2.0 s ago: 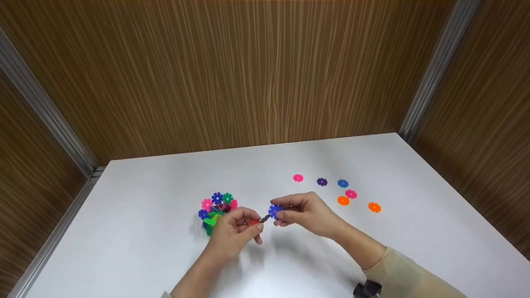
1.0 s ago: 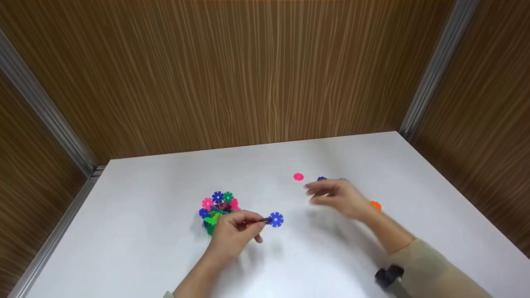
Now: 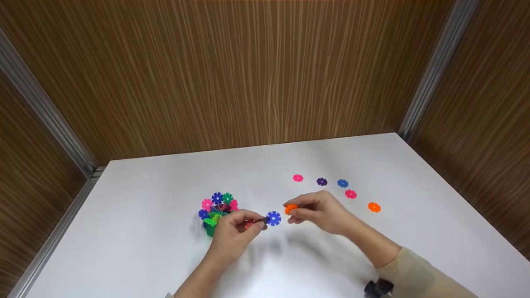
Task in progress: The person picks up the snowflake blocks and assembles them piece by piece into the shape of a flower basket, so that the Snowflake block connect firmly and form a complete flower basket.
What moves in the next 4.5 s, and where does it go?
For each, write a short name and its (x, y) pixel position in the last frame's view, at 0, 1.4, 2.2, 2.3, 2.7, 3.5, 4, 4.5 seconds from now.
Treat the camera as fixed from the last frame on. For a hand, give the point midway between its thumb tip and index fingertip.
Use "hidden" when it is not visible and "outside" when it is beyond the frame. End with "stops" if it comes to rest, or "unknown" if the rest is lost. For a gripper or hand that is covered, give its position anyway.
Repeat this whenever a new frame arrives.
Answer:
red snowflake block: hidden (248, 229) (248, 224) (248, 223) (248, 221) (259, 218) (263, 223) (264, 224)
brown snowflake block: hidden (259, 222) (272, 220) stops
dark blue snowflake block: hidden (269, 219) (279, 216) (280, 214) (279, 212) stops
orange snowflake block: hidden (280, 216) (290, 212) (291, 210) (292, 208) (290, 207) (293, 211) (293, 213)

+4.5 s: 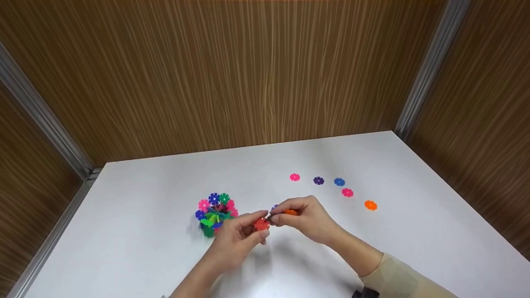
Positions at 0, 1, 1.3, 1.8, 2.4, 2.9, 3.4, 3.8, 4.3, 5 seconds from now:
red snowflake block: (261, 224) (256, 222) (257, 227) (258, 236) (253, 243) (259, 256) (255, 248) stops
brown snowflake block: (269, 218) (266, 217) (266, 220) (264, 226) (257, 231) (259, 244) (253, 237) stops
dark blue snowflake block: (275, 209) (275, 212) (273, 213) (273, 217) (265, 223) (262, 232) (257, 226) stops
orange snowflake block: (290, 213) (286, 214) (286, 214) (284, 217) (275, 219) (269, 223) (263, 217) stops
pink snowflake block: (295, 176) (295, 176) (295, 176) (295, 176) (295, 176) (295, 176) (295, 176) (292, 189) (295, 189) (288, 195)
left hand: (274, 218) (271, 216) (274, 222) (270, 216) (264, 220) (269, 220) (263, 214) stops
right hand: (277, 213) (278, 211) (276, 211) (276, 216) (281, 219) (278, 213) (300, 172) (295, 182) (298, 190) (290, 191)

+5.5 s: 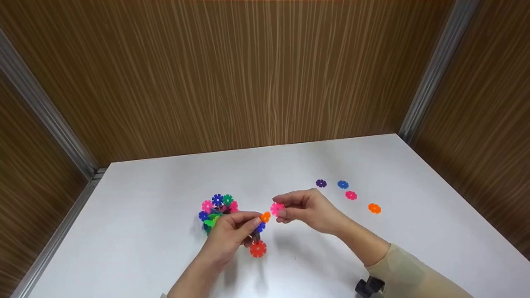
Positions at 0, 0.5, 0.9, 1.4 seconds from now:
red snowflake block: (258, 248) (256, 255) (256, 259) (255, 253)
pink snowflake block: (277, 209) (276, 217) (277, 220) (274, 214)
right hand: (281, 206) (279, 215) (279, 219) (314, 177)

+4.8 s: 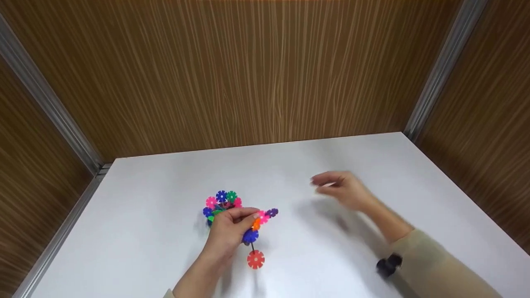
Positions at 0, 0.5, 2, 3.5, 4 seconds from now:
red snowflake block: (256, 259) (255, 259) (262, 262) (264, 284) (267, 280)
brown snowflake block: (253, 247) (252, 246) (257, 250) (257, 271) (259, 268)
dark blue snowflake block: (250, 236) (250, 235) (252, 238) (250, 259) (251, 257)
orange snowflake block: (256, 224) (256, 223) (257, 226) (253, 246) (253, 244)
pink snowflake block: (263, 217) (262, 216) (263, 219) (258, 238) (258, 236)
purple snowflake block: (272, 213) (272, 213) (272, 215) (267, 230) (266, 227)
light blue snowflake block: (345, 183) (344, 185) (283, 211) (276, 226) (276, 224)
left hand: (263, 211) (262, 211) (265, 211) (272, 223) (271, 220)
right hand: (318, 185) (352, 181) (285, 207) (309, 200) (357, 199)

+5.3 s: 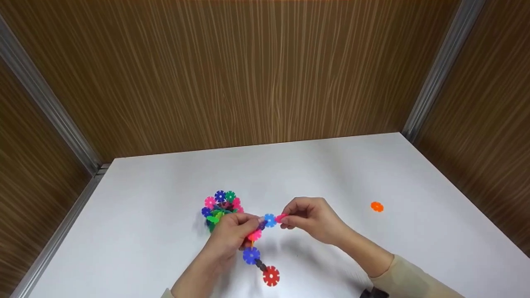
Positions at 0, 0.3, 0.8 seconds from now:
right hand: (287, 217) (284, 220) (310, 208)

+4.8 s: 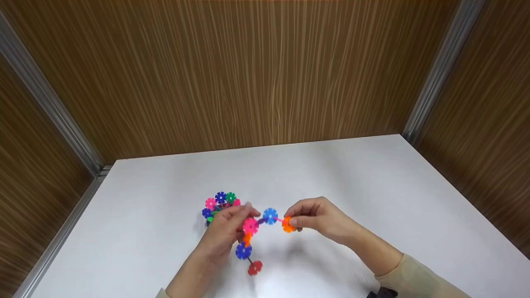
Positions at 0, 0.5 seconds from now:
red snowflake block: (255, 267) (240, 215)
brown snowflake block: (249, 260) (238, 205)
dark blue snowflake block: (243, 251) (236, 194)
orange snowflake block: (248, 238) (243, 186)
pink snowflake block: (250, 226) (251, 178)
purple snowflake block: (261, 221) (261, 178)
light blue snowflake block: (270, 216) (271, 178)
pink snowflake block: (279, 220) (277, 186)
orange snowflake block: (289, 224) (282, 194)
left hand: (260, 206) (245, 209)
right hand: (291, 218) (289, 190)

